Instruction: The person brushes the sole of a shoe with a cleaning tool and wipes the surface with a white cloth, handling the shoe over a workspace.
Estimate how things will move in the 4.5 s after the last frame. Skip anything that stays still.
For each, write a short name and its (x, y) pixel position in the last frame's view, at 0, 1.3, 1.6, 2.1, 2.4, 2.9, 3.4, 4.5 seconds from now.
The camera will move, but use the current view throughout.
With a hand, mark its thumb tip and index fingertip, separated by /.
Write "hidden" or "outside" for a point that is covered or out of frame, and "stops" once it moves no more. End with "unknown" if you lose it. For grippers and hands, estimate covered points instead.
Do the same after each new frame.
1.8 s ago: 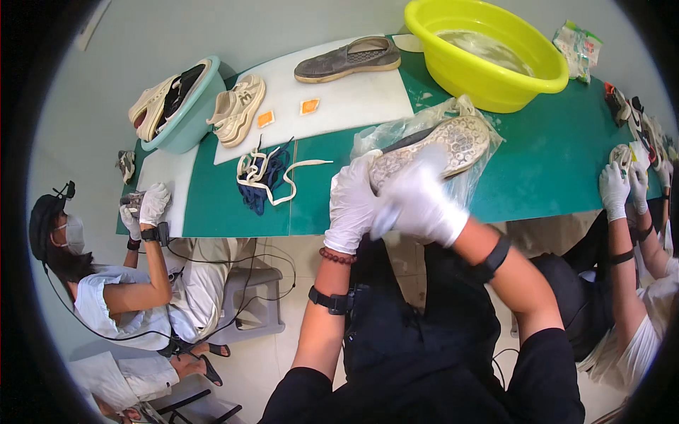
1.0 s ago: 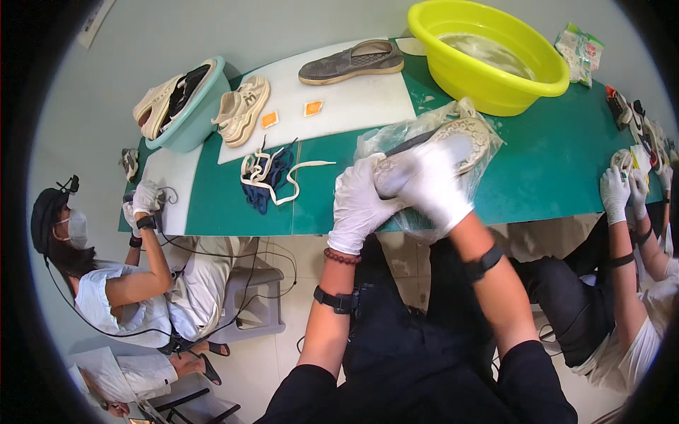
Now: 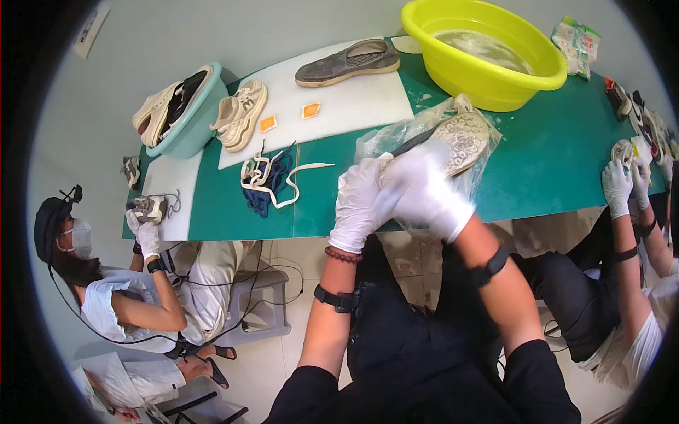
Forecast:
pale blue scrubbing brush: (414, 177) (414, 176) (412, 176) (398, 199) (387, 207) (423, 169) (397, 211) (427, 159)
right hand: (380, 198)/(392, 191) (382, 207)/(391, 199) (384, 203)/(392, 192) (373, 232)/(382, 222) (374, 247)/(377, 233) (395, 209)/(398, 200) (385, 248)/(391, 234) (394, 183)/(403, 176)

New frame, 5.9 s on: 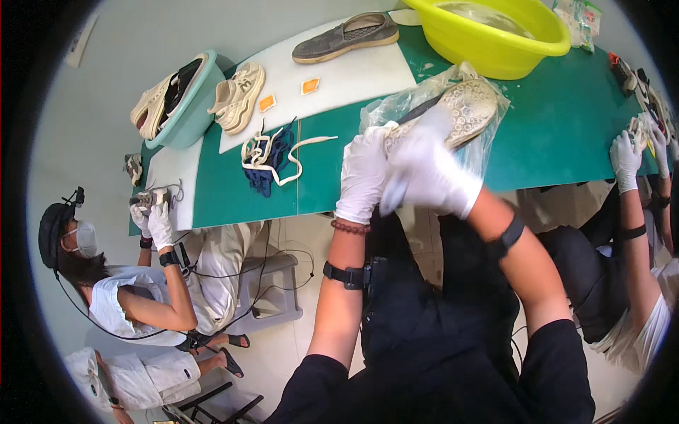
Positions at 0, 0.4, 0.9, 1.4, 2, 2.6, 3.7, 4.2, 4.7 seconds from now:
pale blue scrubbing brush: (416, 157) (448, 121) (457, 137) (421, 175) (442, 164) (450, 149) (461, 137) (393, 189) (423, 142)
left hand: (411, 153)/(391, 130) (426, 154)/(399, 128) (427, 167)/(395, 125) (424, 166)/(389, 127) (426, 171)/(391, 128) (426, 174)/(392, 131) (432, 169)/(399, 130) (420, 165)/(395, 135) (405, 154)/(395, 132)
right hand: (396, 189)/(405, 178) (413, 145)/(420, 140) (435, 161)/(440, 153) (407, 210)/(410, 201) (423, 183)/(424, 178) (435, 153)/(437, 149) (440, 157)/(439, 158) (392, 191)/(388, 189) (399, 183)/(395, 173)

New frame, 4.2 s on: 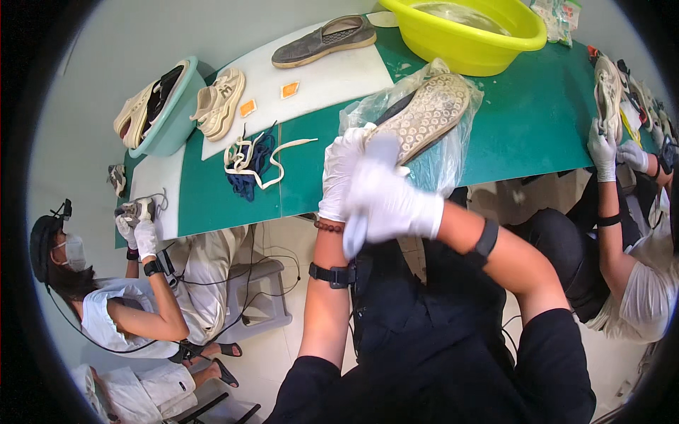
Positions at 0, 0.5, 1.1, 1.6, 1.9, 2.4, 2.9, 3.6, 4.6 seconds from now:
gray slip-on shoe with patterned beige sole: (418, 119) (420, 111) (414, 117) (414, 118) (411, 116) (413, 117) (405, 111) stops
pale blue scrubbing brush: (369, 189) (396, 139) (435, 119) (421, 172) (413, 171) (446, 98) (412, 131) (397, 157) (409, 125)
left hand: (395, 162)/(369, 134) (380, 153)/(368, 132) (401, 168)/(368, 129) (399, 171)/(365, 132) (398, 170)/(365, 130) (403, 172)/(370, 132) (398, 173)/(362, 136) (390, 161)/(367, 122) (387, 157)/(368, 124)
right hand: (368, 191)/(364, 189) (375, 182)/(370, 172) (408, 163)/(411, 160) (408, 184)/(411, 177) (406, 173)/(407, 173) (416, 127)/(421, 127) (394, 130)/(393, 128) (382, 178)/(374, 167) (384, 181)/(379, 171)

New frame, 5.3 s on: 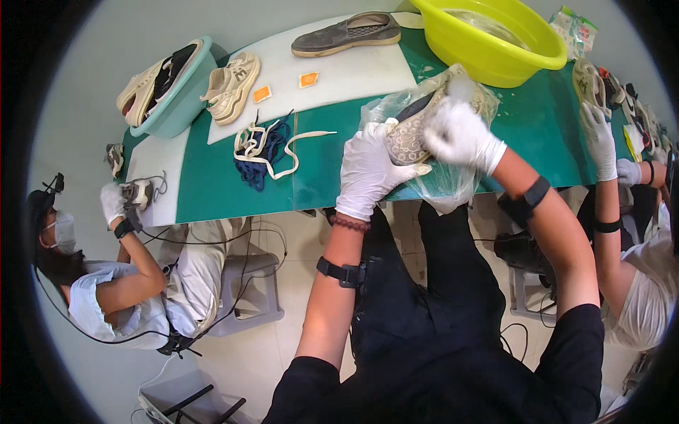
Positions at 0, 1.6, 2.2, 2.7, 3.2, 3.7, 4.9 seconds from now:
pale blue scrubbing brush: (454, 106) (428, 123) (468, 113) (451, 142) (399, 179) (428, 133) (411, 166)
left hand: (424, 165)/(393, 126) (399, 158)/(383, 133) (428, 167)/(391, 129) (419, 164)/(384, 132) (408, 165)/(383, 135) (395, 153)/(387, 133) (404, 161)/(381, 134)
right hand: (427, 141)/(441, 143) (388, 164)/(402, 164) (435, 144)/(448, 149) (408, 181)/(423, 183) (380, 247)/(392, 240) (388, 177)/(403, 176) (374, 214)/(389, 211)

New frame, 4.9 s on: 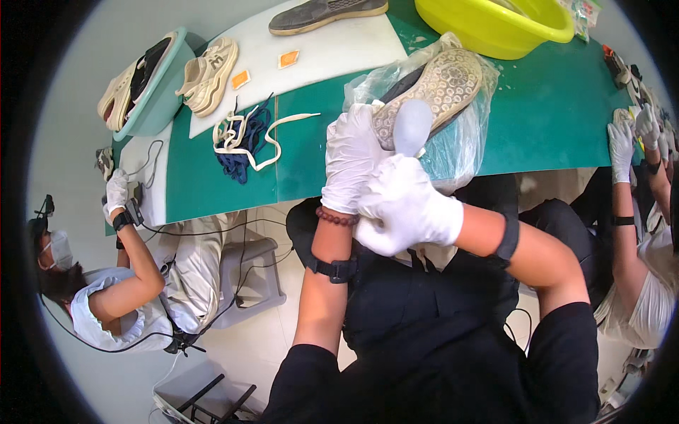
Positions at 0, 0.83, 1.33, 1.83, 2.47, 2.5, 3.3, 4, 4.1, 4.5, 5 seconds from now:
pale blue scrubbing brush: (407, 147) (458, 105) (467, 102) (402, 158) (480, 65) (459, 84) (508, 97) (506, 109) (512, 111) (514, 112) (461, 82)
left hand: (401, 140)/(374, 110) (421, 148)/(381, 108) (426, 153)/(388, 110) (411, 148)/(377, 110) (423, 152)/(384, 110) (423, 154)/(383, 111) (411, 155)/(377, 108) (410, 163)/(370, 114) (418, 159)/(376, 112) (422, 157)/(380, 110) (427, 157)/(384, 108)
right hand: (367, 202)/(384, 198) (417, 170)/(431, 165) (425, 140)/(439, 143) (388, 214)/(404, 204) (434, 108)/(443, 112) (425, 123)/(435, 122) (546, 132)/(539, 142) (558, 130)/(557, 145) (562, 131)/(558, 144) (568, 118)/(560, 135) (428, 121)/(448, 122)

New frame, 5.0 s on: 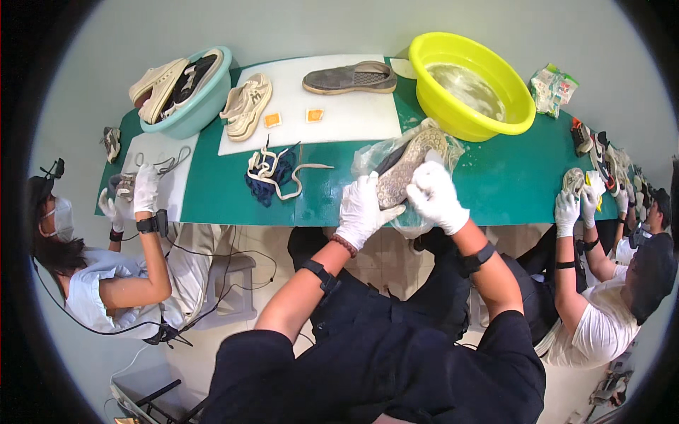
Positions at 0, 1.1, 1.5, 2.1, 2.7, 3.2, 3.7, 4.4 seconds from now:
pale blue scrubbing brush: (432, 165) (416, 171) (414, 173) (418, 187) (429, 170) (431, 162) (427, 177) (383, 223)
left hand: (400, 210)/(375, 171) (388, 199)/(375, 175) (389, 200)/(373, 176) (396, 209)/(374, 176) (399, 212)/(374, 179) (401, 211)/(376, 179) (400, 212)/(374, 183) (384, 197)/(373, 183)
right hand: (406, 189)/(418, 191) (389, 208)/(399, 207) (387, 209)/(399, 212) (392, 216)/(407, 221) (407, 192)/(418, 200) (399, 175)/(408, 187) (403, 202)/(418, 211) (363, 268)/(376, 270)

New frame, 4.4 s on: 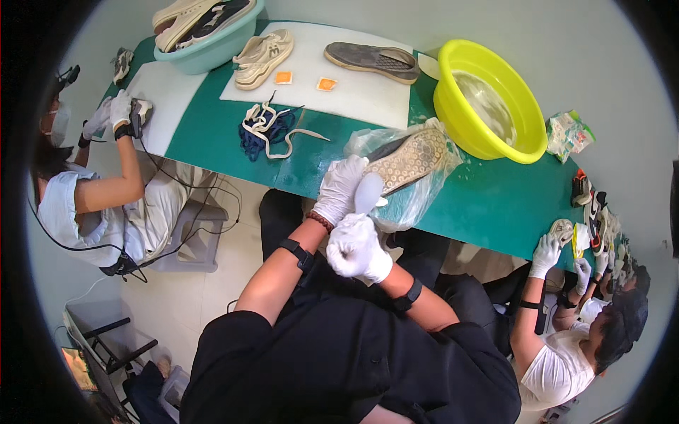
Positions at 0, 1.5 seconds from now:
right hand: (331, 247)/(344, 253) (336, 233)/(349, 240)

